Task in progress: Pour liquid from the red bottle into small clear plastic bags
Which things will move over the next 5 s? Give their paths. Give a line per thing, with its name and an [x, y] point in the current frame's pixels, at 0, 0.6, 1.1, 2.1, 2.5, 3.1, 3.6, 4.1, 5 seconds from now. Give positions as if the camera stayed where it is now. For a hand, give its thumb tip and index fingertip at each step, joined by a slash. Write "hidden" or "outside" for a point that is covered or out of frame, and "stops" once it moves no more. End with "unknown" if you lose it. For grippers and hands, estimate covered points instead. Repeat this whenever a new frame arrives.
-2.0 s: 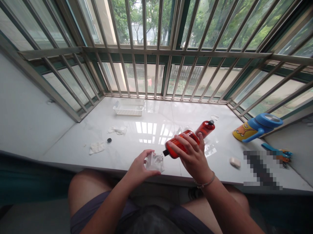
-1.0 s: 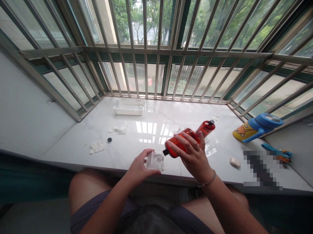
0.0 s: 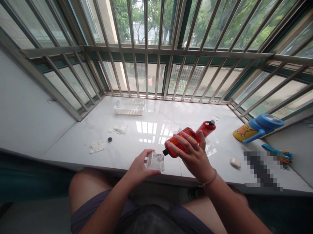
red bottle with label: [181, 143] [180, 142] [180, 142] [178, 142] [176, 141] [175, 141] [173, 142] [174, 148] [173, 152]
small clear square container: [156, 162] [156, 162] [156, 162] [156, 162] [157, 162] [157, 162] [157, 162] [155, 161] [149, 151]
left hand: [160, 173]/[155, 152] [161, 173]/[155, 153] [161, 174]/[155, 153] [161, 174]/[155, 153] [162, 174]/[156, 153] [162, 174]/[156, 153] [162, 174]/[156, 154] [160, 172]/[155, 152] [152, 158]/[148, 144]
right hand: [179, 146]/[168, 144] [178, 146]/[167, 144] [177, 146]/[166, 145] [174, 146]/[164, 147] [174, 146]/[163, 147] [173, 147]/[162, 148] [171, 148]/[160, 149] [175, 152]/[164, 146] [165, 157]/[174, 145]

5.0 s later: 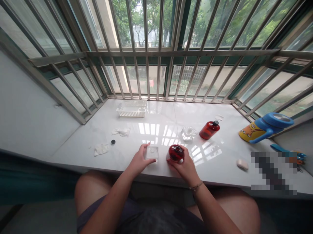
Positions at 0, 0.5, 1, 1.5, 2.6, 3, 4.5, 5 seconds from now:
red bottle with label: [176, 154] [176, 154] [175, 153] [175, 153] [177, 153] [176, 153] [208, 154] [208, 154]
black bottle cap: [113, 142] [117, 141] [120, 139] [174, 162] [183, 149] [181, 149] [217, 149] [218, 149]
small white cap: [127, 131] [127, 131] [127, 131] [127, 131] [127, 131] [127, 131] [129, 129] [148, 144]
left hand: [156, 161]/[151, 146] [127, 143]/[124, 137] [123, 140]/[122, 138] [168, 162]/[166, 156] [179, 161]/[177, 142] [178, 160]/[177, 142] [131, 131]/[130, 128] [150, 148]/[151, 143]
right hand: [169, 159]/[177, 146] [169, 160]/[177, 147] [172, 159]/[185, 145] [170, 169]/[168, 161] [183, 155]/[187, 146] [180, 155]/[187, 148] [207, 148]/[214, 144] [207, 148]/[214, 145]

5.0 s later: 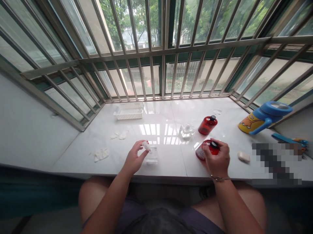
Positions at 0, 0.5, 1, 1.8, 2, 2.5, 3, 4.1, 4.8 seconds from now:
small white cap: [146, 146] [150, 150] [150, 149] [151, 150] stops
left hand: [148, 149]/[148, 144] [153, 156]/[152, 146] [151, 152]/[152, 146] [155, 153]/[149, 148] [155, 152]/[149, 151] [161, 155]/[151, 147] [162, 155]/[154, 148] stops

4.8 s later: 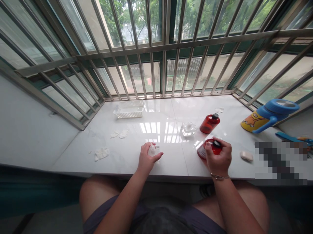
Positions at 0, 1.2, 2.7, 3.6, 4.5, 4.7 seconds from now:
red bottle with label: [208, 149] [222, 140] [221, 140] [220, 138] [211, 125] [211, 125]
red bottle with label: [210, 124] [210, 124] [210, 124] [210, 124] [161, 148] [163, 149]
small clear square container: [155, 153] [181, 125] stops
small clear square container: [188, 131] [188, 131] [133, 149] [133, 150] [148, 147] [147, 146]
black bottle cap: [216, 144] [231, 133] [217, 118] stops
black bottle cap: [216, 116] [216, 116] [216, 116] [216, 116] [161, 143] [164, 145]
small white cap: [153, 150] [182, 121] stops
small white cap: [190, 127] [190, 127] [131, 146] [131, 146] [147, 143] [146, 143]
left hand: [161, 153]/[155, 148] [188, 136]/[179, 126] [136, 150]/[132, 141] [138, 151]/[132, 140] [152, 144]/[150, 142] [152, 144]/[150, 142]
right hand: [208, 145]/[215, 140] [222, 134]/[228, 127] [179, 151]/[179, 137] [204, 136]/[217, 128] [157, 145]/[156, 140] [163, 147]/[162, 144]

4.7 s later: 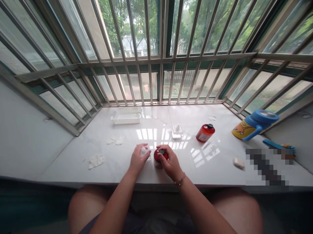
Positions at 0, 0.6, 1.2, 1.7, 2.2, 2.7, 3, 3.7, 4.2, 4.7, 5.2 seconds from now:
red bottle with label: [160, 157] [175, 157] stops
black bottle cap: [161, 152] [179, 152] stops
right hand: [160, 154]/[160, 151] [176, 153]/[176, 151] [173, 156]/[180, 152] [174, 155]/[179, 151] [174, 155]/[178, 149] [174, 155]/[177, 150] [174, 155]/[179, 150] [174, 155]/[178, 148] [175, 155]/[178, 149] [176, 154]/[178, 148] [177, 154]/[176, 150]

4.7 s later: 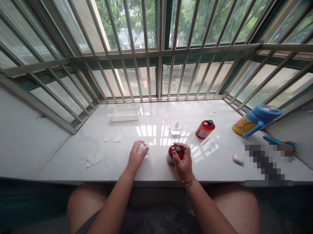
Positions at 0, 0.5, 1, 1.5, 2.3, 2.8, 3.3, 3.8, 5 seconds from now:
small white cap: [141, 148] [141, 148] [137, 140] [137, 140] [137, 140] [136, 139] [137, 139] stops
left hand: [147, 147]/[145, 146] [147, 147]/[144, 145] [143, 141]/[141, 139] [142, 142]/[142, 139] [142, 141]/[142, 138] [140, 139]/[142, 136] [141, 140]/[142, 136] [143, 143]/[143, 140] [143, 142]/[143, 140]

